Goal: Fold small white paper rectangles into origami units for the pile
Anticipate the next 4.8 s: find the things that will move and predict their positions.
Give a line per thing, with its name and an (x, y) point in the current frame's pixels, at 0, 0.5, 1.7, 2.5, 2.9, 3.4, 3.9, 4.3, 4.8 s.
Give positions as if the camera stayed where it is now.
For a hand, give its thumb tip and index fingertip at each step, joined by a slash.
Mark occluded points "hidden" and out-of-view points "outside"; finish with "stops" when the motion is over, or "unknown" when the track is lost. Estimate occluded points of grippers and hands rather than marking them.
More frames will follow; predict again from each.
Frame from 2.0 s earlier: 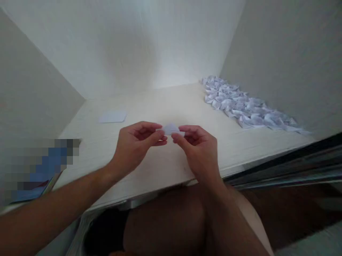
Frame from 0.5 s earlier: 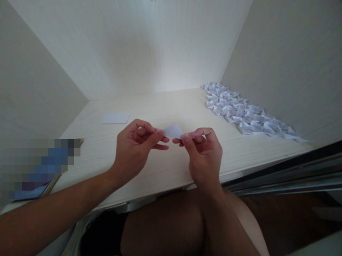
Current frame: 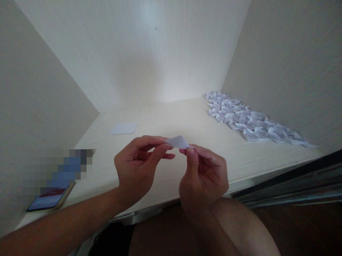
small folded white paper: (178, 142) (179, 144) (177, 146) (180, 149) (181, 150) (175, 147) (178, 142) (176, 140) (177, 143)
left hand: (169, 143)/(163, 142) (172, 146)/(164, 142) (171, 149)/(161, 143) (174, 152)/(171, 148) (173, 153)/(175, 153) (169, 145)/(171, 153) (178, 148)/(173, 135) (176, 143)/(171, 136) (177, 145)/(173, 138)
right hand: (190, 148)/(195, 151) (184, 148)/(187, 147) (180, 148)/(188, 146) (187, 154)/(193, 152) (186, 152)/(189, 151) (182, 148)/(179, 156) (185, 141)/(183, 146) (178, 144)/(181, 138) (175, 145)/(181, 138)

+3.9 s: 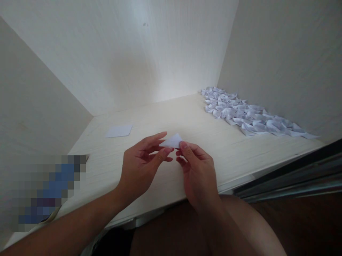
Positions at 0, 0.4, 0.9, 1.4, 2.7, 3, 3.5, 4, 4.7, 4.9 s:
small folded white paper: (173, 142) (171, 140) (173, 143) (175, 143) (181, 145) (183, 147) (181, 151) (182, 146) (217, 144) (230, 140)
left hand: (173, 148)/(168, 135) (171, 143)/(167, 135) (172, 145)/(168, 138) (170, 147)/(167, 140) (172, 152)/(176, 145) (171, 154)/(175, 147) (168, 158)/(177, 151) (170, 146)/(180, 143) (206, 154)/(228, 155) (222, 159)/(249, 151)
right hand: (180, 140)/(180, 146) (174, 143)/(177, 137) (170, 145)/(176, 137) (172, 147)/(178, 136) (178, 149)/(183, 137) (179, 149)/(182, 139) (181, 151)/(181, 144) (185, 148)/(184, 136) (214, 147)/(211, 140) (223, 142)/(219, 137)

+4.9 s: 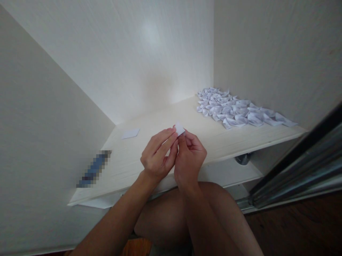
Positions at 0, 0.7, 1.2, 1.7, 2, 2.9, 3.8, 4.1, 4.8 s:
small folded white paper: (179, 130) (179, 130) (182, 132) (184, 130) (183, 132) (185, 129) (172, 133) (171, 136) (161, 146)
left hand: (174, 142)/(181, 134) (174, 132)/(178, 126) (175, 132)/(182, 126) (181, 130)/(185, 124) (179, 131)/(176, 122) (182, 129)/(174, 121) (169, 133)/(163, 126) (170, 137)/(169, 132) (166, 140)/(168, 132)
right hand: (179, 132)/(177, 129) (182, 127)/(179, 129) (179, 130)/(183, 127) (185, 126)/(184, 127) (185, 127)/(184, 130) (183, 127)/(184, 129) (168, 134)/(172, 129) (166, 137)/(171, 132) (160, 145)/(163, 135)

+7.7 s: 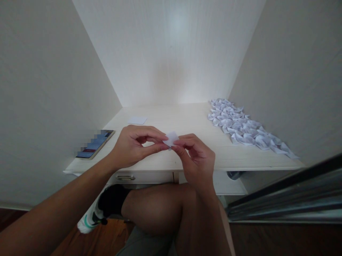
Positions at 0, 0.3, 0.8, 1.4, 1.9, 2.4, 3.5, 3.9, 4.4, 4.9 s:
left hand: (168, 147)/(169, 141) (170, 146)/(169, 142) (170, 143)/(169, 139) (170, 141)/(169, 142) (167, 140)/(166, 139) (169, 138)/(168, 133) (177, 137)/(173, 136) (179, 138)/(175, 136) (177, 140)/(176, 138) (170, 145)/(173, 137)
right hand: (173, 145)/(172, 145) (174, 144)/(174, 146) (177, 142)/(177, 143) (177, 140)/(176, 143) (172, 137)/(173, 139) (173, 136)/(175, 134) (177, 139)/(178, 137) (177, 138)/(178, 136) (175, 139)/(177, 136) (176, 141)/(174, 137)

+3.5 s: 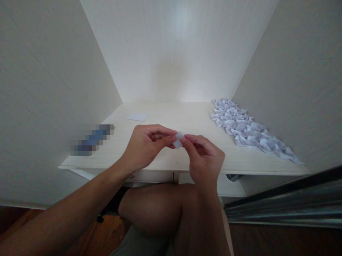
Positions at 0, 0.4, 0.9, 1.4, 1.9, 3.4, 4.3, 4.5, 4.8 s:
small folded white paper: (178, 139) (179, 139) (179, 141) (176, 142) (173, 144) (178, 142) (177, 142) (178, 143) (173, 146)
left hand: (184, 137)/(178, 135) (184, 137)/(180, 135) (182, 140)/(180, 137) (174, 144)/(177, 137) (172, 145)/(176, 137) (176, 140)/(176, 134) (179, 138)/(177, 136) (182, 141)/(178, 136) (179, 143)/(173, 140)
right hand: (182, 138)/(183, 136) (182, 138)/(183, 135) (180, 139)/(181, 136) (180, 140)/(178, 137) (172, 148)/(175, 143) (179, 142)/(179, 141) (181, 139)/(177, 139) (180, 138)/(178, 141) (176, 141)/(175, 147)

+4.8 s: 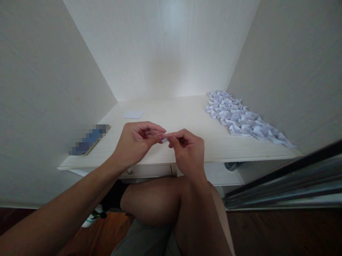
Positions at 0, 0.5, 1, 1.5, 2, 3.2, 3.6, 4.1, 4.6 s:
small folded white paper: (165, 138) (160, 140) (155, 142) (153, 138) (154, 135) (154, 139) (153, 143) (153, 146) (152, 147)
left hand: (170, 135)/(165, 132) (165, 137)/(161, 132) (154, 143)/(157, 136) (151, 137)/(151, 131) (152, 134)/(153, 128) (151, 137)/(151, 133) (150, 144)/(152, 138) (151, 149)/(152, 139) (150, 152)/(152, 142)
right hand: (168, 134)/(167, 139) (160, 135)/(161, 139) (158, 141)/(160, 139) (154, 141)/(156, 136) (156, 137)/(158, 134) (157, 140)/(160, 133) (156, 145)/(159, 136) (157, 149)/(159, 138) (154, 149)/(156, 142)

